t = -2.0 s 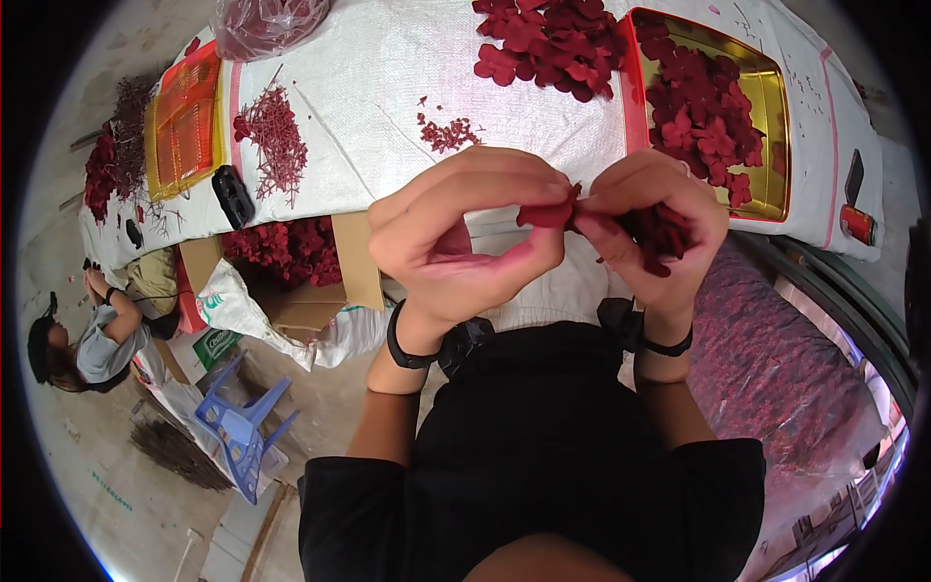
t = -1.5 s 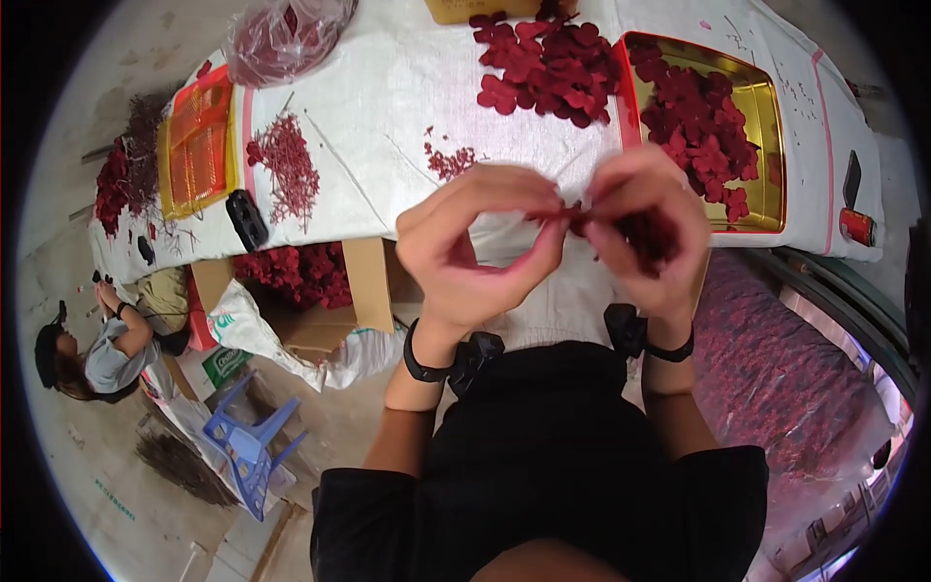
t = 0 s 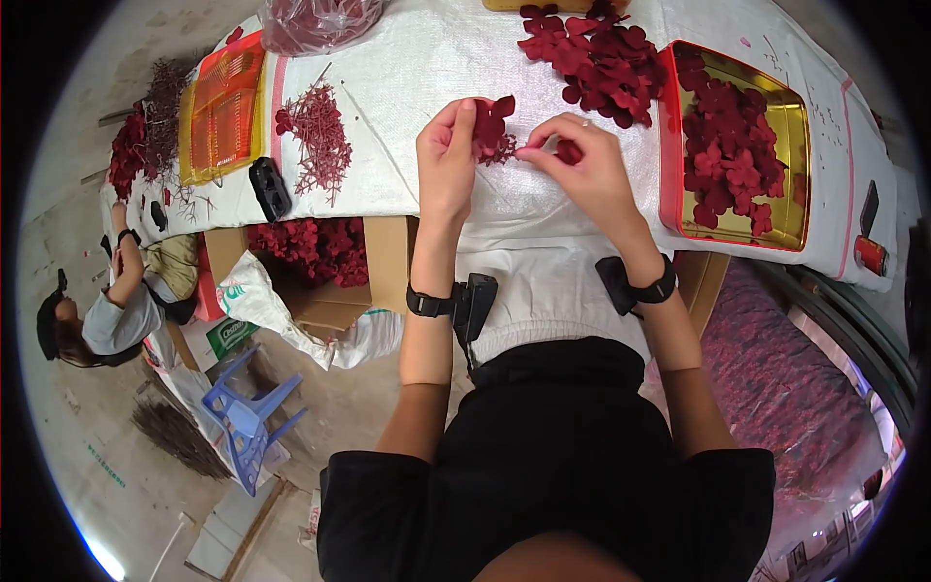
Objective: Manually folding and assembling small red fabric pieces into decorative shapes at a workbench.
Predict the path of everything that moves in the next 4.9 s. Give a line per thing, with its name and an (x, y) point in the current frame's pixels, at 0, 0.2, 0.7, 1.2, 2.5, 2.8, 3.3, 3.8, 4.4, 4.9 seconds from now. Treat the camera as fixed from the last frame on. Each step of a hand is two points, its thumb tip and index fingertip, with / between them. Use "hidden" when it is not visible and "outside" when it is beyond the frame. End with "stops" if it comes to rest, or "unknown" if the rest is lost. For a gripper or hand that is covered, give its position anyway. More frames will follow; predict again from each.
red fabric flower: (490, 119) (520, 127) (563, 137) (582, 145) (606, 204) (618, 227) (627, 263) (611, 270) (589, 143) hidden
bunch of red fabric flowers: (569, 151) (597, 151) (629, 161) (642, 176) (660, 214) (679, 228) (688, 256) (670, 267) (619, 154) (560, 151)
left hand: (467, 102)/(494, 104) (489, 103)/(522, 108) (549, 140)/(544, 117) (562, 150)/(560, 127) (573, 198)/(583, 176) (585, 225)/(597, 203) (589, 244)/(607, 230) (583, 255)/(603, 244) (550, 144)/(555, 122) (537, 75)/(539, 56)
right hand: (530, 155)/(540, 146) (548, 147)/(557, 140) (572, 156)/(585, 151) (579, 168)/(600, 167) (611, 187)/(627, 182) (615, 204)/(637, 200) (614, 222)/(648, 223) (608, 224)/(634, 234) (601, 155)/(604, 149) (566, 154)/(566, 147)

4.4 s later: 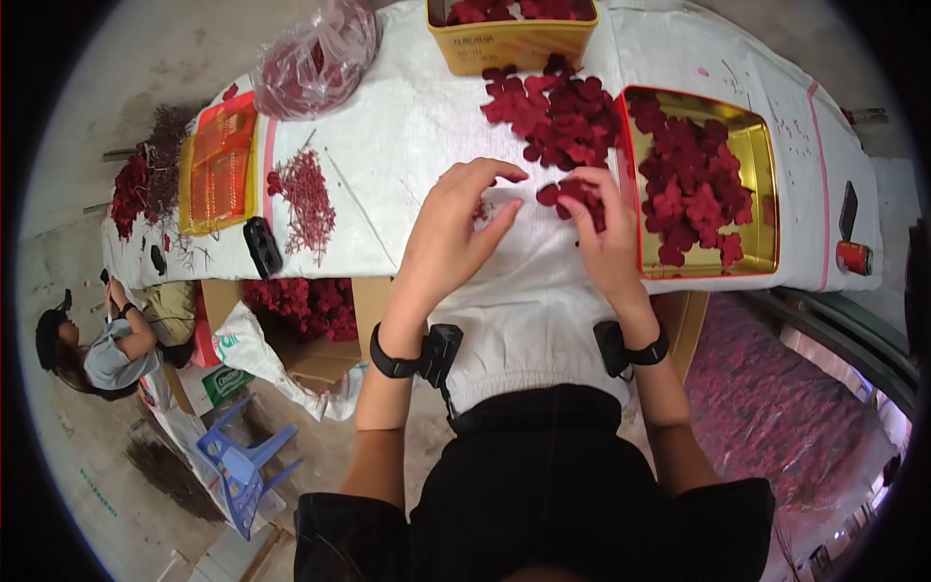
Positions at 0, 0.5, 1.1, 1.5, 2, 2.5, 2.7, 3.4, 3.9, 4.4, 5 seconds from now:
red fabric flower: hidden (500, 101) (392, 164) (405, 188) (421, 209) (413, 213) (411, 203) (409, 184) (411, 172) (411, 152) hidden
bunch of red fabric flowers: (585, 204) (532, 206) (534, 212) (546, 216) (558, 239) (551, 243) (548, 229) (546, 205) hidden hidden hidden
left hand: (514, 202)/(518, 180) (506, 132)/(507, 113) (401, 169)/(399, 167) (411, 198)/(403, 191) (423, 222)/(413, 212) (417, 225)/(406, 214) (415, 217)/(404, 206) (414, 194)/(404, 189) (415, 182)/(406, 176) (414, 161)/(403, 156) (405, 154)/(397, 150)
right hand: (568, 207)/(570, 200) (538, 209)/(537, 201) (534, 215)/(545, 210) (545, 221)/(558, 216) (554, 241)/(564, 237) (550, 244)/(561, 241) (549, 232)/(559, 229) (547, 208)/(558, 209) (546, 195)/(558, 197) (547, 178)/(559, 180) (543, 168)/(556, 168)

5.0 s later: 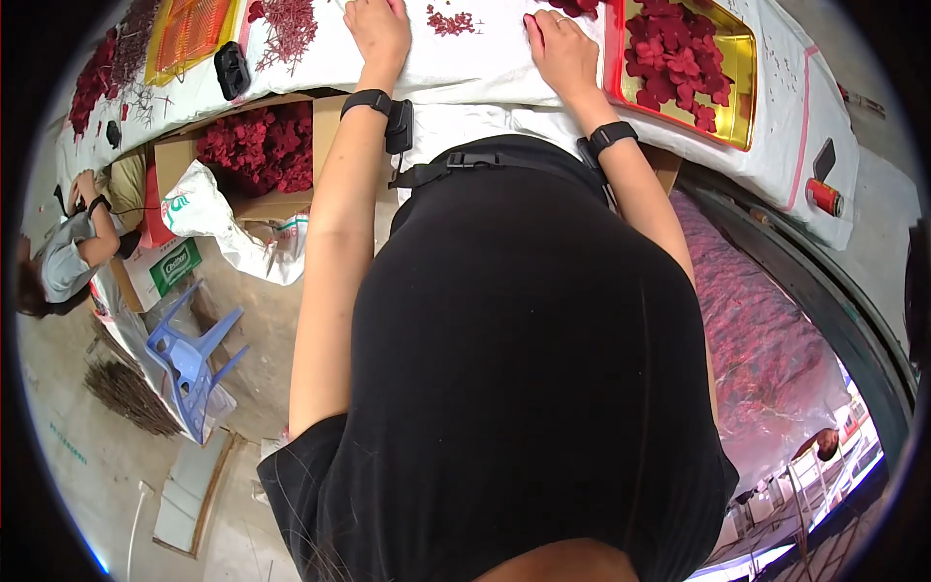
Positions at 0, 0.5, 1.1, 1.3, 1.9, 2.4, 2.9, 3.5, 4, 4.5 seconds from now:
left hand: outside outside outside (392, 3)/outside (395, 17)/(387, 12) stops
right hand: (530, 21)/(542, 25) (531, 17)/(544, 21) (530, 21)/(541, 24) (528, 30)/(539, 33) (527, 40)/(539, 43) (673, 1)/outside (747, 45)/(744, 33) (714, 73)/(721, 39) (678, 66)/(685, 28) (677, 81)/(682, 46)

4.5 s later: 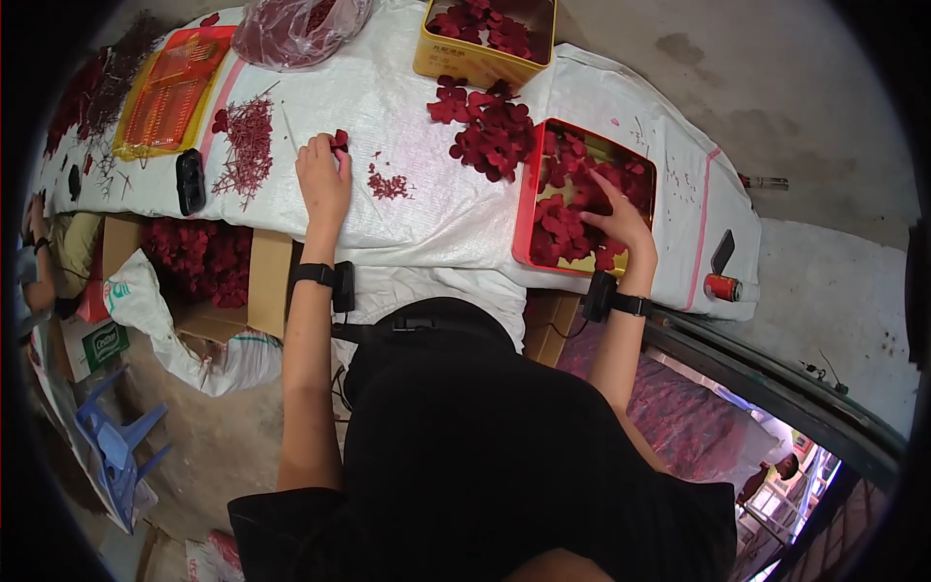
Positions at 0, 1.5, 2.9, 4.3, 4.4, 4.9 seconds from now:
red fabric flower: (339, 141) (372, 157) (453, 251) (463, 234) (466, 236) (474, 252)
left hand: (341, 150)/(335, 143) (362, 164)/(366, 155) (448, 252)/(454, 242) (453, 251)/(453, 229) (454, 255)/(454, 231) (458, 271)/(463, 246)
right hand: (582, 219)/(591, 183) (420, 164)/(421, 159) (464, 257)/(473, 244) (461, 242)/(495, 224) (462, 243)/(495, 224) (470, 259)/(500, 235)

